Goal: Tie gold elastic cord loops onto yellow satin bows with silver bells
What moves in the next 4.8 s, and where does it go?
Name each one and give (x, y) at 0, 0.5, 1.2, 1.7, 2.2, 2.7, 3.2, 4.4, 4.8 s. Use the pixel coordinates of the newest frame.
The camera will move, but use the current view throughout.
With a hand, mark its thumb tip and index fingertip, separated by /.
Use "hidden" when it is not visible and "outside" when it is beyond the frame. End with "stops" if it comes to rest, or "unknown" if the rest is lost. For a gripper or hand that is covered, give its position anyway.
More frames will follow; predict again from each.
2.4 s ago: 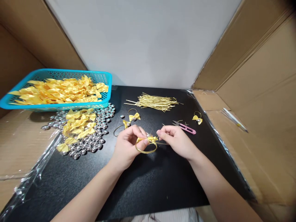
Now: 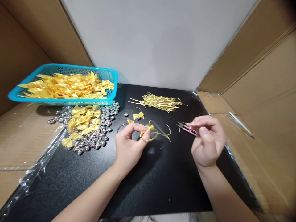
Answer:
yellow satin bow with silver bell: (147, 131) (155, 138) (154, 141) (156, 140) (155, 139) (157, 141) (157, 141) (147, 129) (148, 128)
long gold elastic cord: (157, 131) (163, 147) (160, 153) (162, 151) (162, 148) (164, 147) (166, 138) (203, 134) (189, 147)
left hand: (149, 131)/(146, 134) (158, 140)/(154, 144) (159, 142)/(155, 146) (160, 142)/(156, 143) (163, 140)/(157, 144) (160, 141)/(155, 143) (160, 141)/(154, 143) (149, 127)/(146, 131) (150, 127)/(146, 131)
right hand: (199, 127)/(196, 130) (168, 132)/(164, 129) (159, 138)/(159, 141) (161, 138)/(161, 141) (160, 139)/(162, 140) (161, 132)/(164, 136) (181, 116)/(181, 120) unknown

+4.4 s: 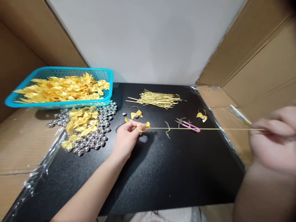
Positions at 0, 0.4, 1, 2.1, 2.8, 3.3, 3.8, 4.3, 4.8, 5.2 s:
yellow satin bow with silver bell: (145, 127) (145, 126) (152, 133) (150, 131) (142, 125) (143, 126) (150, 133) (161, 142) (160, 140) (161, 138)
long gold elastic cord: (201, 129) (187, 143) (170, 138) (163, 124) (152, 145) (171, 137) (175, 140) (169, 139) (171, 145) (170, 138)
left hand: (147, 125)/(144, 129) (147, 125)/(144, 129) (155, 133)/(151, 137) (150, 132)/(149, 134) (145, 125)/(143, 128) (145, 126)/(143, 128) (154, 133)/(150, 134) (163, 146)/(163, 143) (160, 140)/(162, 141) (160, 139)/(162, 139)

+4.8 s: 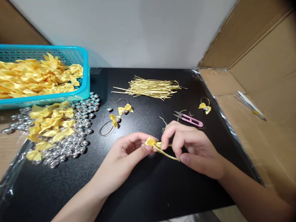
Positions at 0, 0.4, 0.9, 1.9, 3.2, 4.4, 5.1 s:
long gold elastic cord: (168, 155) (167, 144) (168, 143) (161, 129) (156, 125) (160, 126) (160, 128)
left hand: (155, 145)/(158, 145) (155, 145)/(157, 145) (154, 144)/(156, 144) (153, 143)/(153, 140) (153, 143)/(153, 141) (150, 144)/(152, 143) (148, 145)/(152, 151)
right hand: (179, 159)/(184, 164) (166, 146)/(189, 150) (168, 136)/(175, 124) (156, 145)/(158, 147) (159, 141)/(158, 142) (161, 142)/(159, 145) (160, 141)/(159, 147)

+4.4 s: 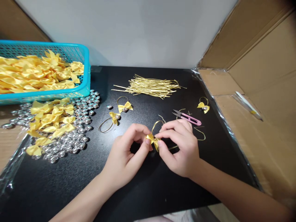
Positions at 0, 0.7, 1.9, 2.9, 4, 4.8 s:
long gold elastic cord: (159, 123) (158, 125) (163, 142) (158, 127) (161, 128) (164, 131)
left hand: (148, 141)/(151, 139) (147, 142)/(150, 147) (148, 147)/(149, 151) (147, 146)/(147, 152) (148, 142)/(150, 144) (151, 142)/(153, 146)
right hand: (159, 139)/(158, 141) (158, 138)/(157, 144) (163, 134)/(160, 140) (160, 141)/(160, 143) (157, 137)/(158, 145) (160, 138)/(158, 143)

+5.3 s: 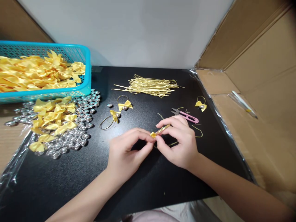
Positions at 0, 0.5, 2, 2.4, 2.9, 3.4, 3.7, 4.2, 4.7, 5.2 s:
left hand: (151, 140)/(154, 144) (149, 140)/(149, 142) (149, 137)/(153, 139) (150, 139)/(152, 142) (147, 135)/(148, 140) (150, 135)/(152, 138) (151, 136)/(153, 138) (150, 136)/(153, 140) (150, 136)/(151, 141) (150, 137)/(152, 142)
right hand: (159, 135)/(158, 139) (161, 132)/(160, 138) (159, 131)/(160, 139) (157, 134)/(156, 141) (156, 135)/(155, 137) (156, 134)/(152, 135) (157, 136)/(154, 139) (160, 135)/(158, 141) (157, 138)/(156, 140) (160, 136)/(159, 143)

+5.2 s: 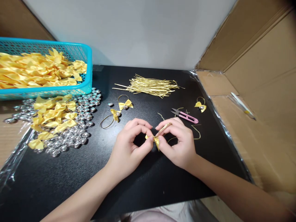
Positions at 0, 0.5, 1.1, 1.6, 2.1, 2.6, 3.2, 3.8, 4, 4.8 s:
yellow satin bow with silver bell: (153, 139) (151, 138) (153, 142) (151, 144) (150, 144) (154, 148) (152, 146) (151, 155) (151, 155) (151, 149)
long gold elastic cord: (163, 128) (161, 128) (166, 130) (163, 130) (165, 130) (162, 132) stops
left hand: (151, 136)/(152, 141) (151, 137)/(152, 141) (150, 135)/(150, 142) (153, 139)/(154, 142) (151, 133)/(148, 143) (153, 140)/(150, 151) (153, 144)/(144, 151) (156, 145)/(145, 150) (159, 146)/(151, 147) (156, 145)/(153, 147)
right hand: (160, 135)/(160, 142) (157, 136)/(156, 140) (161, 136)/(161, 141) (158, 138)/(161, 142) (160, 138)/(162, 143) (158, 141)/(160, 145) (158, 142)/(161, 146) (158, 143)/(161, 147) (156, 144)/(161, 148) (158, 141)/(162, 146)

